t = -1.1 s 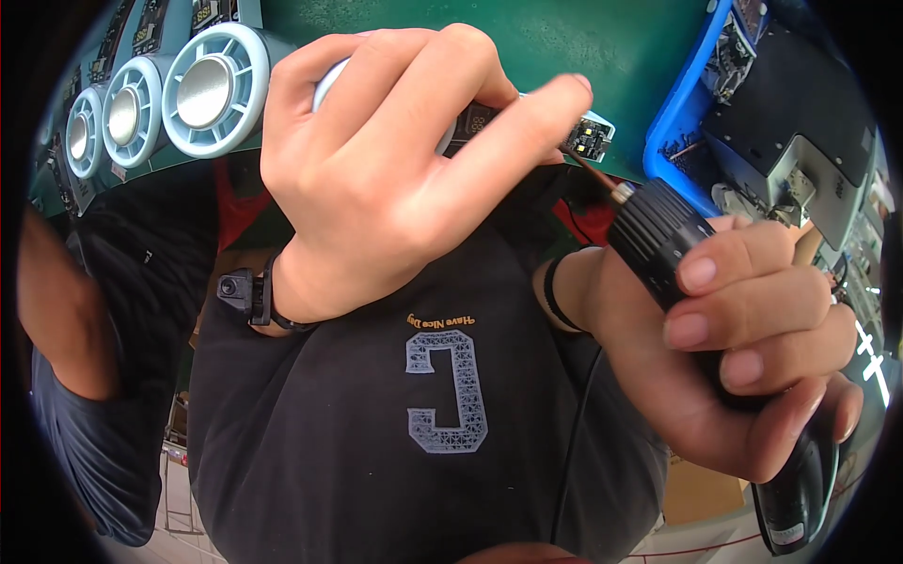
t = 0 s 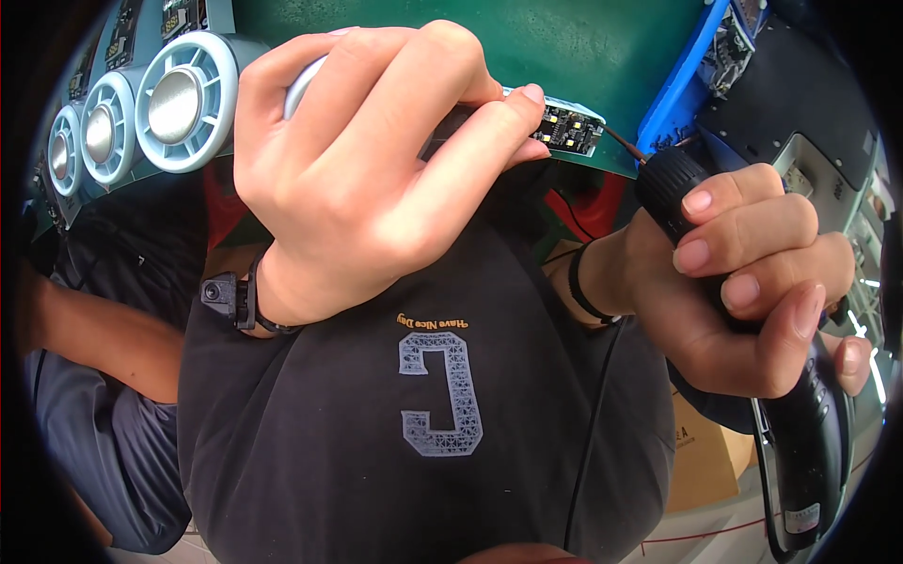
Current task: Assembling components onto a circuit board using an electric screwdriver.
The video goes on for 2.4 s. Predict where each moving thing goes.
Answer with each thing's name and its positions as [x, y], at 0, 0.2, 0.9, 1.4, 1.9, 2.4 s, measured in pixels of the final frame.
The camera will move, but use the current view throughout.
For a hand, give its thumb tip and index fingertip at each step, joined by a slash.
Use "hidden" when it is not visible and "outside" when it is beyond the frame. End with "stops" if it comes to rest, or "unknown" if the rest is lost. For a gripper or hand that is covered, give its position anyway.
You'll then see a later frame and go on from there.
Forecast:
light blue handheld fan housing with circuit board: [449, 121] [455, 117] [554, 116] [541, 111] [498, 109] [497, 115]
black electric screwdriver: [748, 296] [759, 306] [813, 349] [824, 337] [769, 350] [762, 346]
left hand: [515, 129]/[522, 90] [515, 132]/[524, 91] [537, 132]/[580, 99] [522, 123]/[566, 83] [541, 128]/[578, 92] [547, 129]/[577, 94]
right hand: [800, 345]/[842, 395] [807, 312]/[866, 346] [839, 391]/[827, 376] [836, 401]/[840, 401] [817, 383]/[862, 380] [809, 373]/[867, 377]

